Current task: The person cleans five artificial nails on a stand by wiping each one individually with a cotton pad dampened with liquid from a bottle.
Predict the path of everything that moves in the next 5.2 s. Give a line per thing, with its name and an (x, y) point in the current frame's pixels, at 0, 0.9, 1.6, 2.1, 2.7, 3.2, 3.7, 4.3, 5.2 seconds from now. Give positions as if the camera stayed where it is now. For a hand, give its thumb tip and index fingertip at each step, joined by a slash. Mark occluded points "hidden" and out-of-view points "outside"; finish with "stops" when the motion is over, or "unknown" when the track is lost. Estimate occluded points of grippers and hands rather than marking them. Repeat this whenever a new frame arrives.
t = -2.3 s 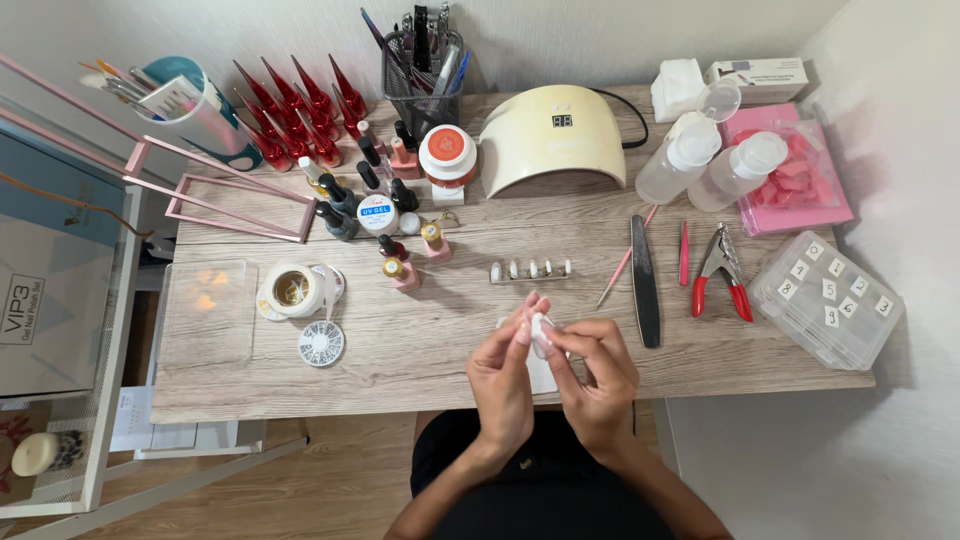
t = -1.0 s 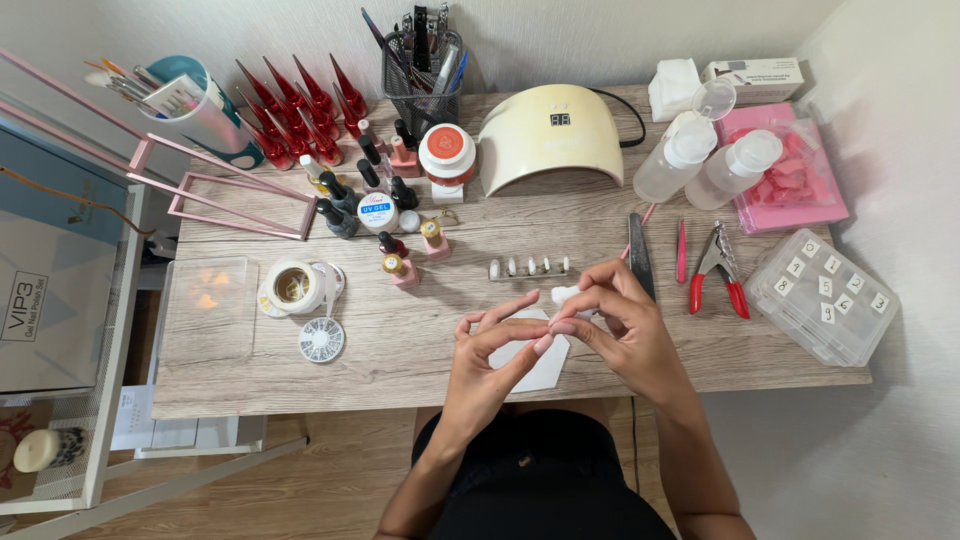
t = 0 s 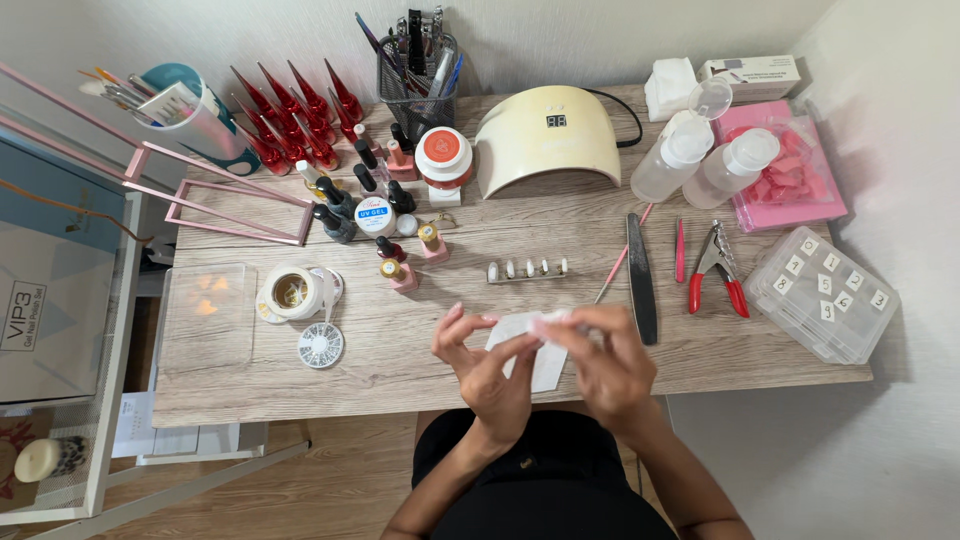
white cotton pad: (552, 320) (554, 313) (563, 284) (583, 323) (575, 350) (585, 292) (565, 268) (565, 268) (586, 269)
white artificial nail: (537, 333) (539, 322) (544, 315) (542, 309) (544, 320) (548, 272) (538, 261) stops
left hand: (541, 334)/(537, 334) (535, 331)/(548, 330) (536, 320)/(546, 315) (528, 313)/(542, 302) (537, 323)/(553, 321) (507, 316)/(522, 297) (476, 315)/(487, 291) (479, 315)/(491, 295) (488, 318)/(501, 302)
right hand: (563, 333)/(545, 329) (558, 325)/(551, 311) (575, 292)/(570, 285) (533, 323)/(543, 286) (547, 332)/(552, 302) (553, 297)/(546, 276) (544, 272)/(542, 256) (545, 274)/(542, 256) (560, 275)/(559, 252)

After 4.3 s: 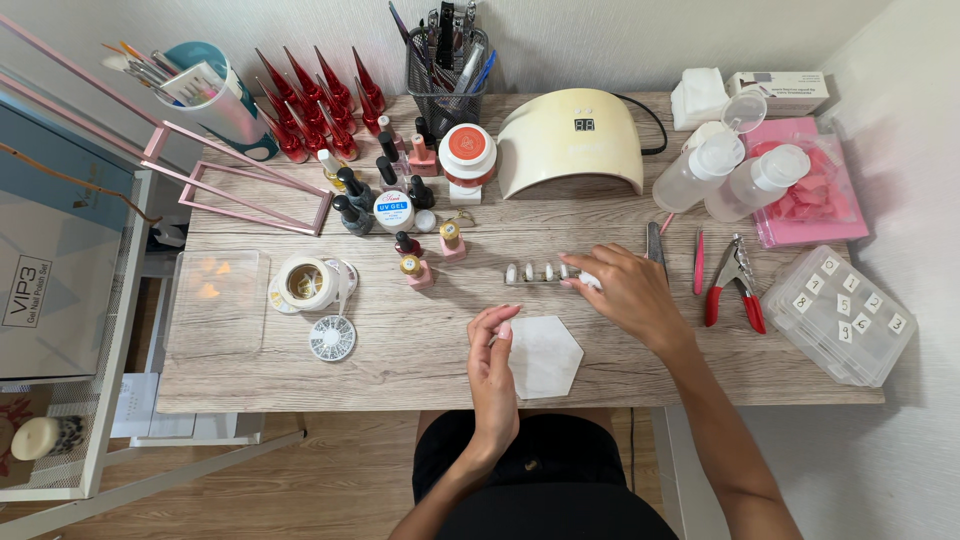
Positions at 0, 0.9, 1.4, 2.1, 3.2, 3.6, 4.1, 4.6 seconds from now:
white cotton pad: (590, 279) (612, 281) (595, 349) (588, 330) (579, 331) (622, 321) (616, 328) (596, 347)
small white artificial nail: hidden (586, 270) (561, 314) (566, 321) (567, 333) (564, 322) (587, 344) (583, 350)
left hand: (505, 323)/(517, 303) (514, 327)/(527, 310) (559, 323)/(571, 318) (559, 335)/(566, 340) (563, 336)/(574, 334) (556, 331)/(567, 332) (581, 356)/(590, 350) (587, 350)/(576, 344)
right hand: (569, 284)/(566, 265) (585, 285)/(585, 262) (567, 333)/(561, 309) (586, 337)/(585, 344) (585, 343)/(590, 348) (623, 324)/(618, 309) (599, 339)/(592, 337) (598, 340)/(593, 340)

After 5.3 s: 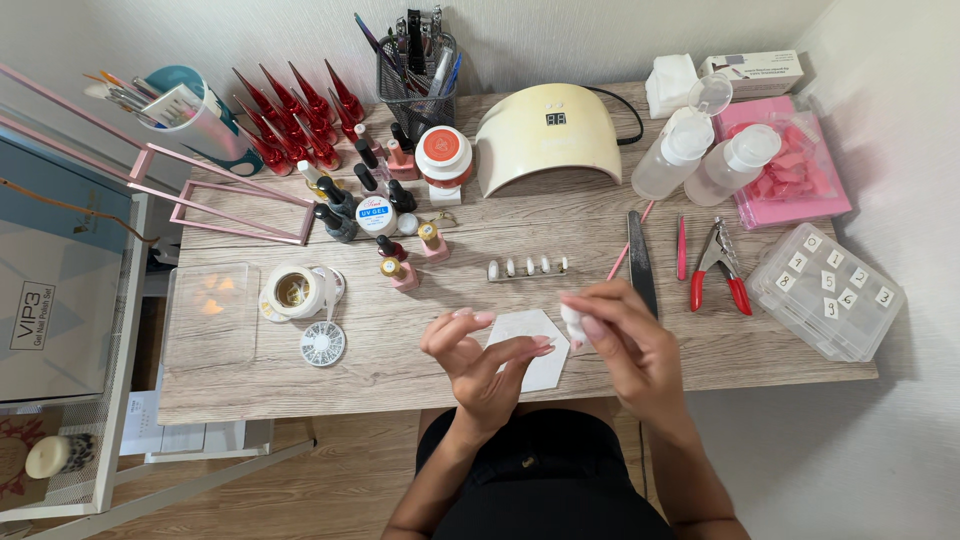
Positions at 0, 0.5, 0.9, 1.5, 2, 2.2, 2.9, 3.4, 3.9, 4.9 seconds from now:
white cotton pad: (573, 321) (558, 330) (549, 342) (575, 331) (557, 326) (558, 317) (546, 315) (555, 312) (552, 288) (666, 265)
small white artificial nail: (549, 343) (551, 346) (541, 346) (558, 345) (557, 339) (551, 330) (536, 318) (524, 305) (537, 311) (509, 297)
left hand: (545, 342)/(538, 345) (544, 348)/(535, 347) (539, 346)/(539, 345) (555, 341)/(544, 337) (558, 337)/(547, 336) (550, 332)/(554, 332) (532, 316)/(541, 329) (520, 308)/(533, 314) (528, 313)/(538, 323) (499, 299)/(513, 302)
right hand: (583, 325)/(564, 307) (572, 343)/(580, 330) (562, 351)/(570, 340) (570, 331)/(587, 323) (572, 331)/(565, 320) (569, 325)/(564, 321) (563, 332)/(563, 318) (549, 333)/(564, 328) (557, 306)/(567, 305) (668, 267)/(669, 261)

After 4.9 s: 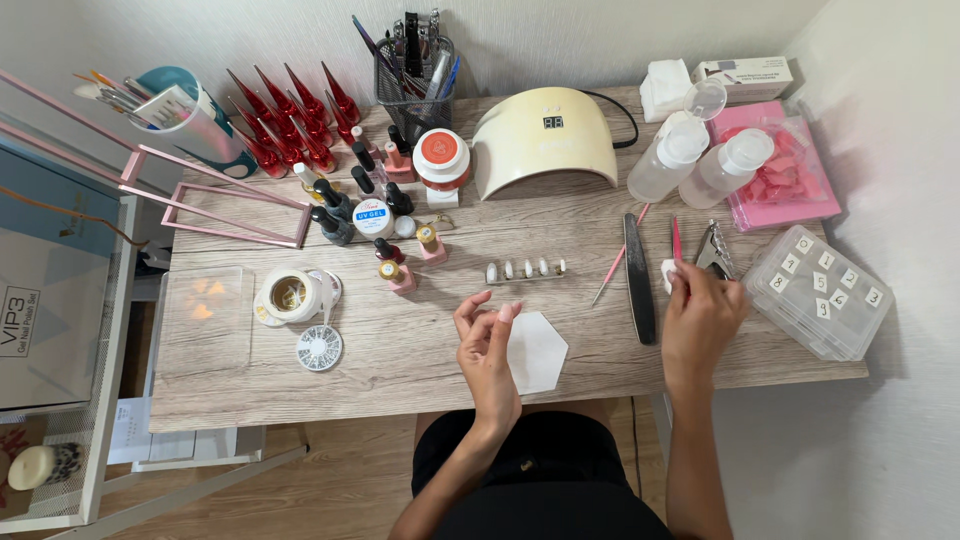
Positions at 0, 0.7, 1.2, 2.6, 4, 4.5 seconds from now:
small white artificial nail: (516, 306) (530, 315) (552, 307) (565, 265) stops
left hand: (506, 308)/(520, 311) (528, 316)/(539, 320) (547, 311)/(561, 312) (538, 318)/(561, 304) (526, 303)/(516, 276) (534, 282)/(518, 261)
right hand: (670, 275)/(671, 269) (564, 301)/(557, 302) (678, 274)/(687, 275) (574, 278)/(568, 260) (564, 275)/(559, 257) (565, 277)/(561, 258)

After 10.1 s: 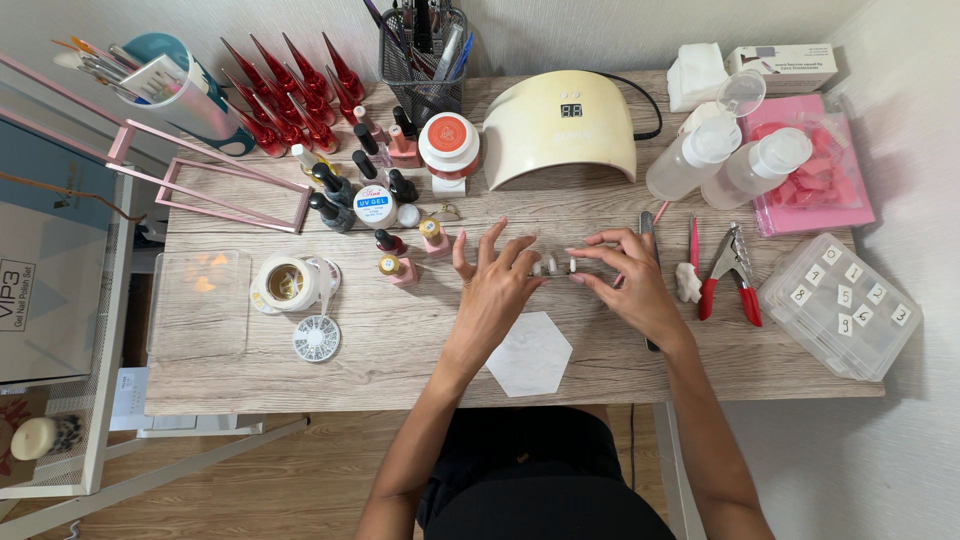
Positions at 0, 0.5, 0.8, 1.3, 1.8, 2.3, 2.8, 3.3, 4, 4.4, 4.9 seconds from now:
white artificial nail: (537, 267) (537, 267) (537, 267) (537, 267) (537, 267) (536, 252) (526, 268) (523, 286) (531, 270) stops
left hand: (543, 281)/(535, 262) (544, 281)/(536, 262) (543, 283)/(537, 258) (532, 291)/(526, 258) (513, 303)/(506, 276) (504, 312)/(499, 292) (507, 294)/(514, 277) (522, 290)/(528, 300) (520, 312)/(523, 290) (527, 308)/(526, 284) (530, 304)/(523, 281)
right hand: (573, 278)/(571, 253) (573, 278)/(570, 253) (574, 281)/(572, 252) (573, 271)/(568, 241) (538, 252)/(534, 241) (533, 258)/(533, 242) (532, 270)/(530, 260) (528, 297)/(526, 285) (535, 274)/(535, 260) stops

